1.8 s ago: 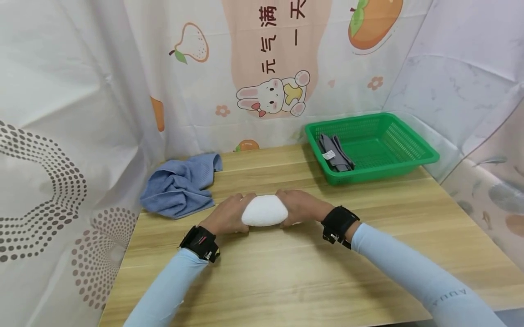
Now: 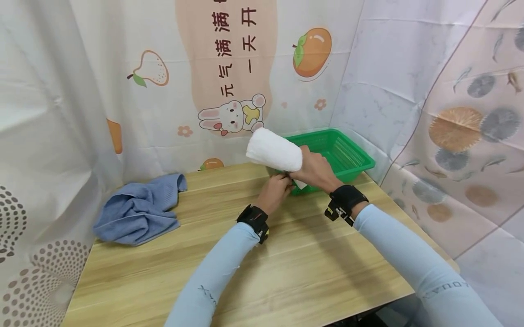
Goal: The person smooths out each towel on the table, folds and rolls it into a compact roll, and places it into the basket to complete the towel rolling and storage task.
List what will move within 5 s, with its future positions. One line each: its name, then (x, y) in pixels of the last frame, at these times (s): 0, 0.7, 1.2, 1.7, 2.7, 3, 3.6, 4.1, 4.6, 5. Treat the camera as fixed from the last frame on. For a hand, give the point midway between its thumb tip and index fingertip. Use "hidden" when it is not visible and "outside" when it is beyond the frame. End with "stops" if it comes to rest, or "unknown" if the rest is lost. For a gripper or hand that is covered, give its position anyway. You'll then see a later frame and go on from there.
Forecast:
white rolled towel: (274, 150) (287, 143) (290, 140) (295, 138) (306, 136) (310, 136) (311, 137) (309, 138) (310, 140) (311, 143)
right hand: (299, 162) (311, 157) (311, 148) (314, 145) (324, 143) (327, 143) (327, 144) (327, 145) (327, 147) (328, 149)

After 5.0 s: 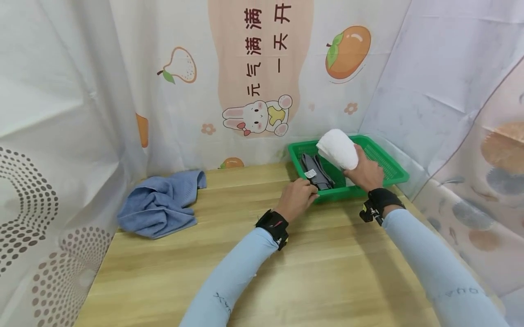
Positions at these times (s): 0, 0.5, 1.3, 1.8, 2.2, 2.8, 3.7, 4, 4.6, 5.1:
white rolled towel: (339, 149) (337, 154) (327, 158) (327, 161) (328, 160) (328, 165) stops
blue towel: (161, 205) (161, 205) (161, 205) (161, 205) (161, 205) (159, 199) (228, 239) (221, 236) (230, 211) (238, 236)
left hand: (324, 195) (324, 195) (324, 195) (324, 195) (321, 195) (188, 217) (201, 216) (202, 214) (123, 191) (87, 191)
right hand: (357, 157) (355, 162) (343, 166) (343, 172) (341, 168) (320, 170) (259, 213) (250, 214) (335, 184) (356, 175)

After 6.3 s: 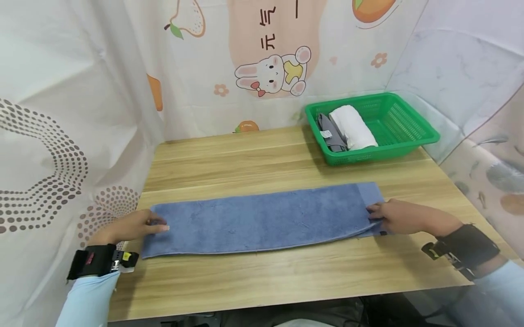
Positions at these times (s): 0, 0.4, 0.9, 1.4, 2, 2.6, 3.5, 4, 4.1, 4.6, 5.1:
blue towel: (264, 221) (264, 221) (266, 222) (288, 231) (296, 228) (310, 223) (313, 219) (282, 211) (277, 206) (268, 196) (267, 194)
left hand: (168, 228) (165, 215) (158, 205) (212, 205) (252, 210) (256, 216) (272, 212) (262, 236) (268, 235) (270, 220) (265, 243)
right hand: (380, 223) (373, 226) (369, 223) (268, 213) (285, 202) (355, 195) (369, 191) (297, 188) (285, 180) (274, 190) (297, 239)

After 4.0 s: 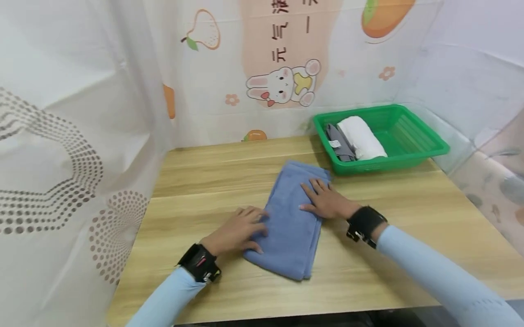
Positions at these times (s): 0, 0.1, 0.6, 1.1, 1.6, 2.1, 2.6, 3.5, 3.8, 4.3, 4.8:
blue towel: (291, 219) (286, 214) (277, 204) (276, 201) (276, 195) stops
left hand: (270, 245) (277, 243) (279, 228) (273, 251) (271, 230) (270, 238) (268, 223) (270, 219) (270, 214) (268, 215) (266, 217)
right hand: (306, 196) (294, 188) (283, 197) (307, 248) (308, 226) (305, 234) (302, 218) (301, 215) (300, 210) (298, 215) (302, 214)

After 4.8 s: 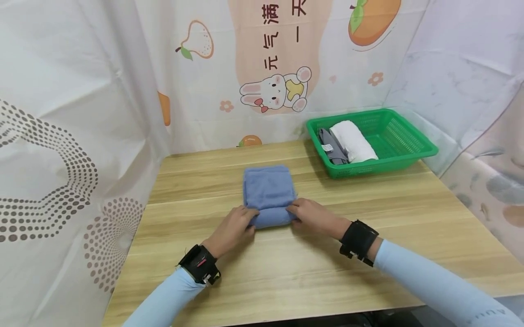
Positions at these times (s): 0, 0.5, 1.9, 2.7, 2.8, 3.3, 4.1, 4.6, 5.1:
blue towel: (269, 196) (267, 200) (268, 201) (267, 201) (266, 201) (267, 206) (266, 204) stops
left hand: (261, 221) (258, 212) (255, 205) (257, 213) (256, 212) (253, 211) (261, 209) (262, 203) (264, 213)
right hand: (296, 217) (293, 208) (290, 201) (291, 210) (291, 208) (293, 204) (286, 201) stops

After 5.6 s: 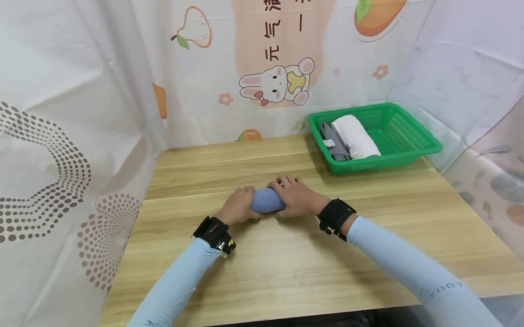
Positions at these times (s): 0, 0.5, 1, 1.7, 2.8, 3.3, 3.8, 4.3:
blue towel: (266, 201) (265, 199) (264, 199) (303, 157) (334, 136) (348, 125) (369, 121) (387, 121)
left hand: (263, 207) (265, 205) (263, 203) (289, 182) (343, 169) stops
right hand: (276, 201) (277, 203) (277, 198) (323, 163) (355, 148) (371, 136) (390, 132) (402, 134)

